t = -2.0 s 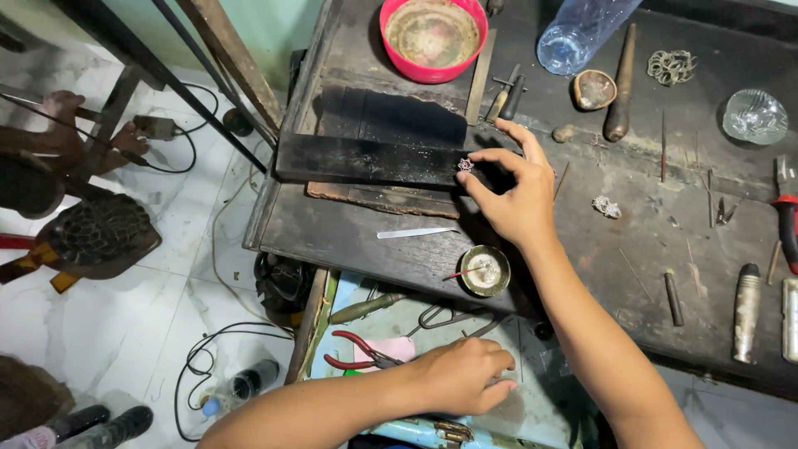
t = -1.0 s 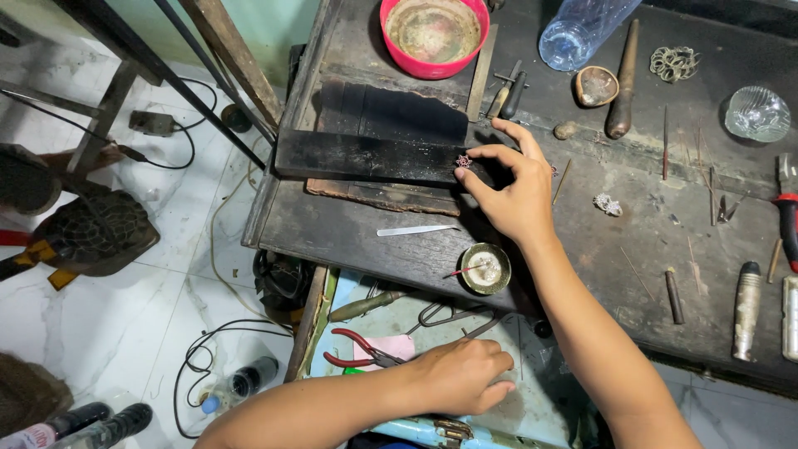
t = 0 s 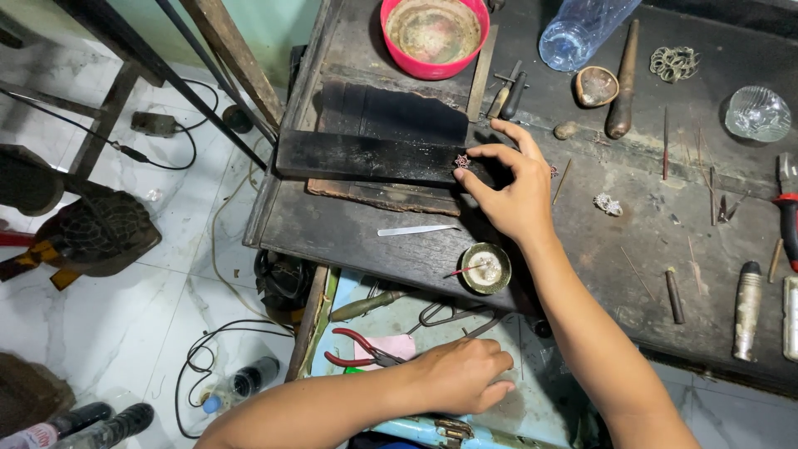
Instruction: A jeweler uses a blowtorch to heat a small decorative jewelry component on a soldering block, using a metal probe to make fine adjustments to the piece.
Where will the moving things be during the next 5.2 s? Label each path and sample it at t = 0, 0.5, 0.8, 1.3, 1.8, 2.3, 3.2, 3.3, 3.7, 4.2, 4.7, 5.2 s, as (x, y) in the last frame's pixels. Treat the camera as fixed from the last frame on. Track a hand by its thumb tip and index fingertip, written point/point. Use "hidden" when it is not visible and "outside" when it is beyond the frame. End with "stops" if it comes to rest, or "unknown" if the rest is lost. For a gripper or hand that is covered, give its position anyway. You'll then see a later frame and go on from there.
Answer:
metal blowtorch: hidden hidden hidden hidden hidden hidden (212, 305) (213, 311) (354, 321) (492, 311) (488, 308) (487, 306)
green lighter: (352, 370) (352, 370) (352, 370) (352, 370) (352, 370) (352, 370) (352, 370) (352, 370) (352, 370) (389, 305) (466, 252) (468, 246)
light blue lined drawer: (436, 368) (436, 368) (436, 368) (458, 360) (463, 330) (469, 337) stops
left hand: (509, 387)/(494, 377) (502, 388)/(494, 364) (300, 318)/(292, 293) (299, 332)/(310, 335) (282, 275)/(294, 283) (241, 156)/(246, 141) (276, 379)/(281, 366) (291, 380)/(299, 373) (359, 374)/(383, 346) (391, 324)/(391, 313) (475, 219)/(489, 266) (475, 203)/(484, 257)
right hand: (461, 169)/(468, 155) (548, 246)/(560, 226) (655, 397)/(673, 386) (612, 404)/(618, 400) (642, 347)/(627, 358) (671, 374)/(667, 381) (326, 446)/(312, 406) (315, 429)/(326, 402) (382, 386)/(363, 372) (468, 379)/(452, 343) (462, 396)/(500, 348) (456, 391)/(498, 339)

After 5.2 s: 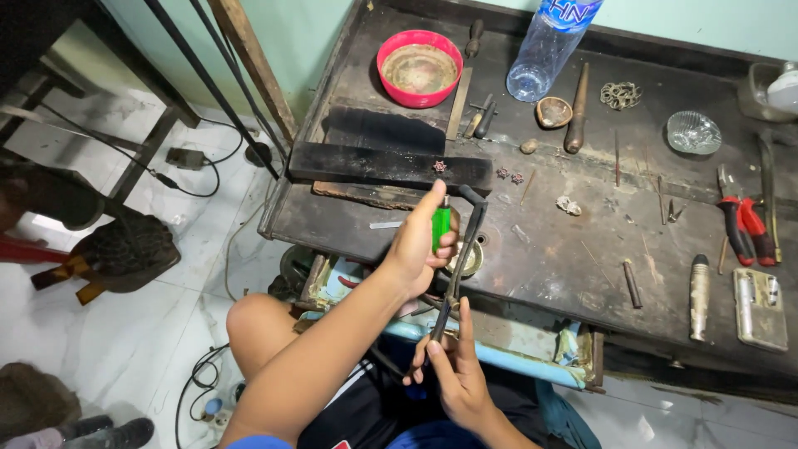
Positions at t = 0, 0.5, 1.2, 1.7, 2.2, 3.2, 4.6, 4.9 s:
metal blowtorch: (458, 274) (456, 265) (389, 227) (390, 216) (393, 216) (409, 226) (395, 230) (395, 217)
green lighter: (441, 224) (431, 269) (384, 280) stops
left hand: (442, 183)/(451, 227) (430, 248)/(447, 268) (372, 264)/(376, 233) (373, 258)/(376, 227) (379, 258)/(378, 228) (389, 265)/(395, 235) (373, 272)/(378, 242) (378, 255)/(381, 225)
right hand: (432, 349)/(467, 302) (430, 335)/(466, 285) (413, 342)/(432, 279) (565, 291)/(569, 277) (555, 286)/(560, 273) (553, 285)/(558, 275) (549, 285)/(553, 276) (547, 285)/(551, 276)

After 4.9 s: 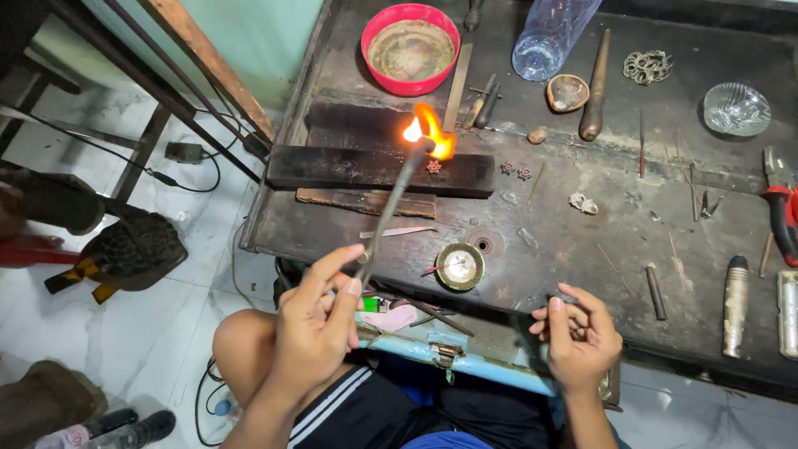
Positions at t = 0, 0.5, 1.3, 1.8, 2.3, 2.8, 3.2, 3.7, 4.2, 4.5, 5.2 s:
metal blowtorch: (375, 239) (385, 252) (377, 241) (366, 248) (378, 243) (364, 248) (363, 250) (388, 264) (397, 246) (378, 227) (333, 221)
left hand: (357, 285)/(359, 250) (359, 301)/(365, 265) (354, 285)/(362, 250) (342, 298)/(349, 264) (357, 287)/(365, 253) (341, 295)/(348, 258) (340, 299)/(345, 264) (360, 311)/(373, 280) (366, 289)/(383, 253) (347, 264)/(368, 229) (312, 264)/(313, 229)

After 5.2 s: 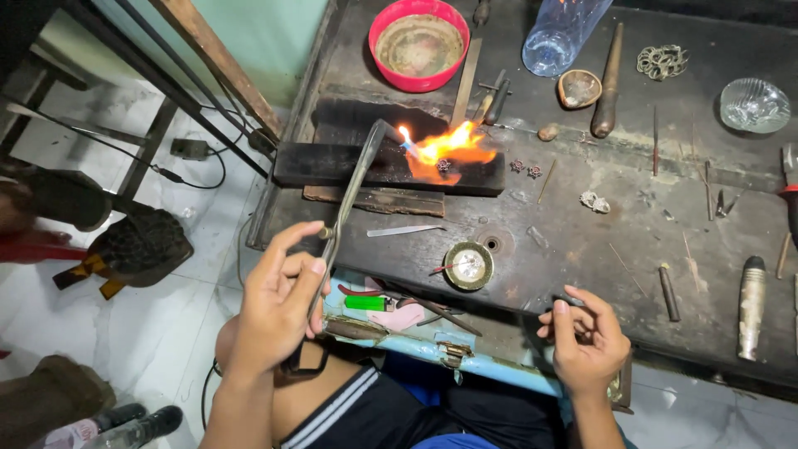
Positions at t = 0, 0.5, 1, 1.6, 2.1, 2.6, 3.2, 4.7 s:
metal blowtorch: (342, 218) (356, 249) (385, 266) (405, 258) (392, 224) (336, 210) (355, 253) (324, 215)
left hand: (320, 261)/(321, 226) (334, 303)/(336, 266) (356, 316)/(366, 282) (373, 303)/(389, 268) (359, 268)/(378, 232) (317, 248)/(318, 211) (336, 310)/(334, 275) (308, 258)/(305, 222)

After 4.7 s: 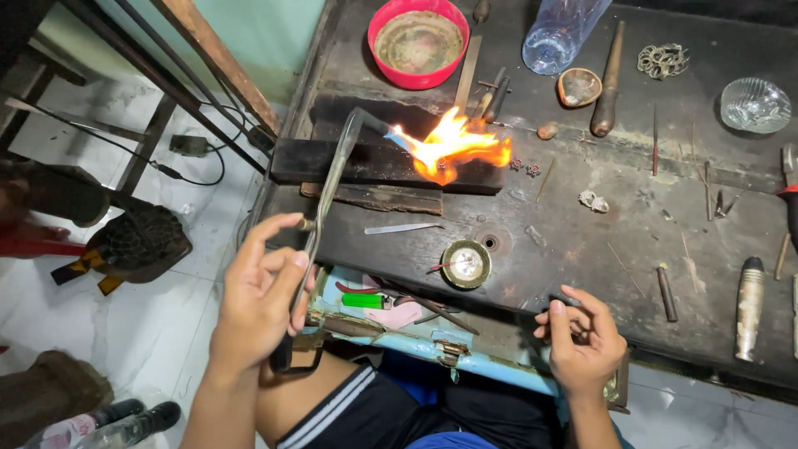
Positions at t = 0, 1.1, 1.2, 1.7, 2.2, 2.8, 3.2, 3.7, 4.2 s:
metal blowtorch: (322, 212) (428, 276) (427, 263) (326, 207) (355, 257) (443, 288) (368, 216) (336, 242) (392, 282)
left hand: (304, 255)/(303, 219) (390, 324)/(417, 293) (396, 311)/(413, 279) (309, 247)/(309, 211) (339, 309)/(336, 274) (408, 330)/(438, 308) (350, 255)/(353, 219) (323, 293)/(314, 261) (373, 322)/(373, 302)

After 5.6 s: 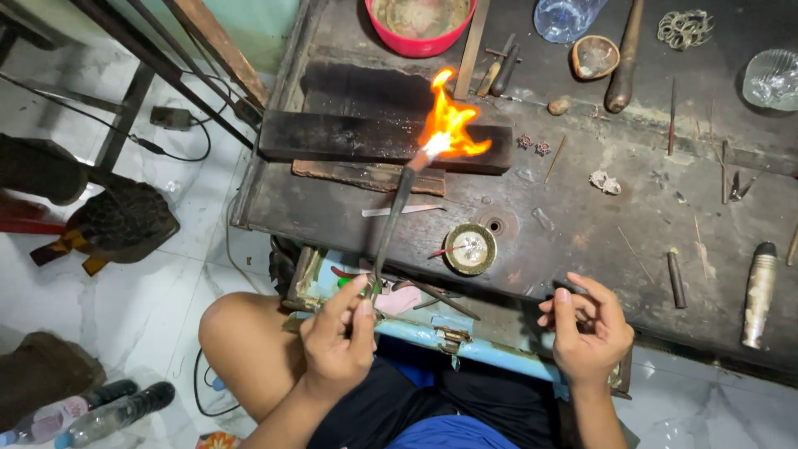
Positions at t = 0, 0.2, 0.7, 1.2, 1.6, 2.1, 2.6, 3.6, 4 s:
metal blowtorch: (382, 253) (390, 260) (449, 278) (365, 248) (343, 222) (338, 207) (417, 235) (329, 185) (335, 198)
left hand: (365, 305)/(361, 278) (373, 306)/(368, 284) (416, 314)/(443, 300) (355, 293)/(347, 265) (332, 268)/(329, 237) (321, 247)/(321, 214) (392, 286)/(403, 255) (307, 222)/(311, 186) (316, 237)/(319, 202)

